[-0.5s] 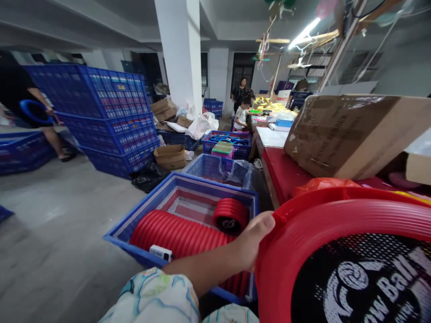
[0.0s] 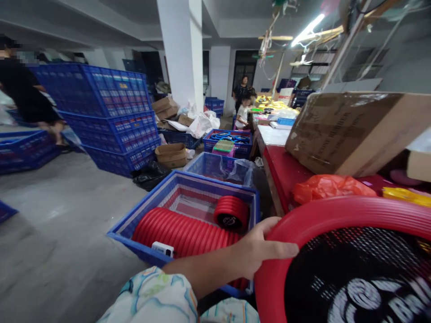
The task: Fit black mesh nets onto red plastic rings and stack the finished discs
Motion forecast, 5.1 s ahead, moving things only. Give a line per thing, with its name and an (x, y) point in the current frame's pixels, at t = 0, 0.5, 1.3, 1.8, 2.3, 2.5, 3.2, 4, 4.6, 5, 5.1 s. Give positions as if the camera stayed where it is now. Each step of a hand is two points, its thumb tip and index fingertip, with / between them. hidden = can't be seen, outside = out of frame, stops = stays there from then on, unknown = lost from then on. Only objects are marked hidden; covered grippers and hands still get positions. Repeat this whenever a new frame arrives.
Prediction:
red ring disc with black mesh net: (357, 292) (331, 255) (301, 240) (298, 243) (296, 242) (292, 242) (292, 245) stops
left hand: (295, 245)/(292, 229) (277, 244)/(264, 213) unknown

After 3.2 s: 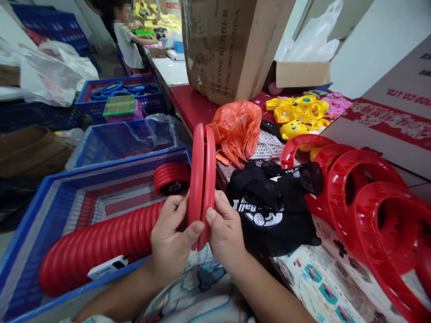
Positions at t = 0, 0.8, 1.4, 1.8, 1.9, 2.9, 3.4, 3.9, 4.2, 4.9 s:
red ring disc with black mesh net: (202, 187) (204, 188) (201, 188) (202, 189) (203, 189) (200, 186) (174, 204) (142, 226) (150, 227) (169, 211)
left hand: (202, 221)/(199, 196) (203, 218)/(203, 194) (201, 218)/(201, 193) (203, 218)/(201, 193) (203, 217)/(202, 193) (209, 231)/(203, 202) unknown
right hand: (206, 205)/(197, 186) (207, 203)/(197, 190) (203, 203)/(195, 190) (205, 202)/(197, 190) (205, 202)/(197, 189) (202, 200)/(194, 181) (191, 207)/(221, 158) (194, 227)/(192, 215) (191, 219)/(193, 201) (136, 230)/(157, 214)

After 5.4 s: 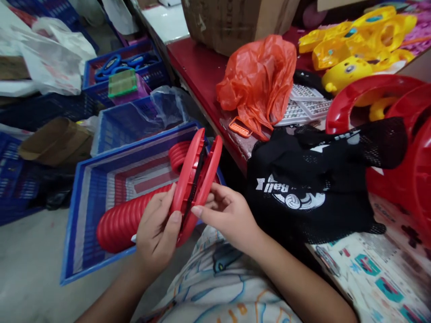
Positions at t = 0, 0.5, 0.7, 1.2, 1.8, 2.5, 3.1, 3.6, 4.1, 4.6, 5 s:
red ring disc with black mesh net: (195, 184) (218, 196) (219, 196) (217, 197) (212, 200) (215, 200) (212, 197) (216, 194) (174, 224) (180, 226) (182, 232)
left hand: (176, 212)/(179, 184) (206, 223)/(206, 196) (207, 225)/(205, 196) (212, 223)/(208, 196) (211, 223)/(205, 193) (217, 224)/(211, 197) (215, 236)/(210, 203) (212, 223)/(208, 198) (131, 239)/(150, 216) (181, 238)/(185, 231) (183, 251)/(181, 237)
right hand: (185, 214)/(192, 196) (213, 212)/(215, 195) (217, 210)/(218, 194) (216, 210)/(217, 186) (216, 203)/(216, 184) (218, 207)/(218, 189) (217, 217)/(217, 194) (208, 211)/(211, 200) (211, 231)/(211, 218) (200, 243)/(203, 223) (197, 248)/(203, 235)

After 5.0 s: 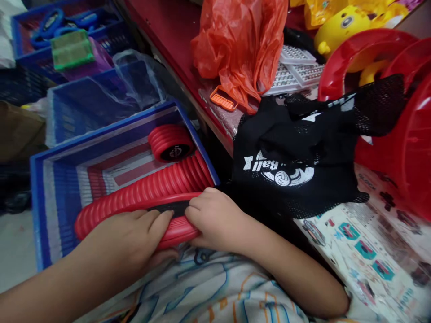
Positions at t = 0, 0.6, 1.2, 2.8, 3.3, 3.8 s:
red ring disc with black mesh net: (165, 220) (173, 224) (173, 224) (153, 220) (126, 219) (171, 226)
left hand: (168, 240)/(165, 225) (160, 236)/(157, 229) (156, 230)/(161, 229) (123, 234)/(133, 213) unknown
right hand: (184, 234)/(190, 220) (194, 212)/(195, 211) (189, 220)/(189, 212) (199, 218)/(204, 206) (200, 221)/(206, 201) (200, 238)/(208, 205)

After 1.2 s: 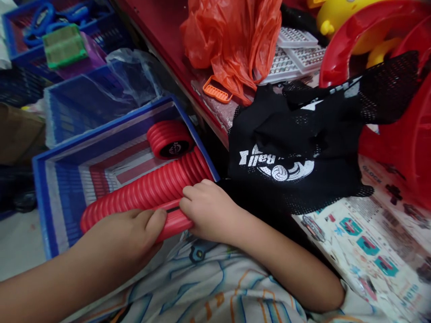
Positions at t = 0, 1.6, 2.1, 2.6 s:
red ring disc with black mesh net: (170, 221) (149, 217) (117, 217) (163, 224)
left hand: (152, 227)/(158, 226) (119, 232)/(127, 211) unknown
right hand: (186, 217)/(186, 209) (195, 215)/(201, 202) (196, 218)/(202, 198) (194, 236)/(203, 202)

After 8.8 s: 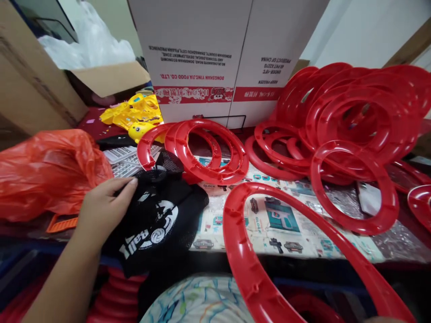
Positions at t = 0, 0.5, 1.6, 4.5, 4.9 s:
red plastic ring: (252, 199) (268, 234) (265, 234) (265, 234) (250, 245)
black mesh net with white logo: (152, 218) (132, 184) (169, 171) (268, 280) (340, 251)
left hand: (137, 182)/(137, 180) (115, 136)/(115, 131) (150, 184)/(144, 180) (217, 238)/(223, 228) (221, 249)/(221, 250)

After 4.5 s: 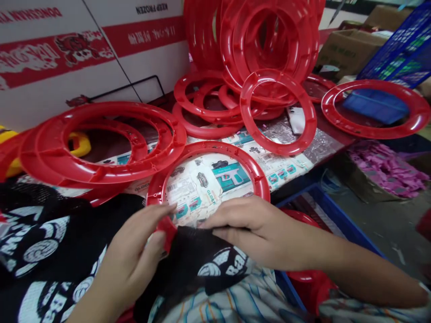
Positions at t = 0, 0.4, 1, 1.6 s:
red plastic ring: (209, 208) (207, 215) (213, 220) (213, 220)
black mesh net with white logo: (202, 262) hidden (188, 206) (194, 207)
left hand: (160, 236)/(172, 217) (181, 235)/(185, 234) (167, 207)/(168, 217) (163, 180)/(165, 189)

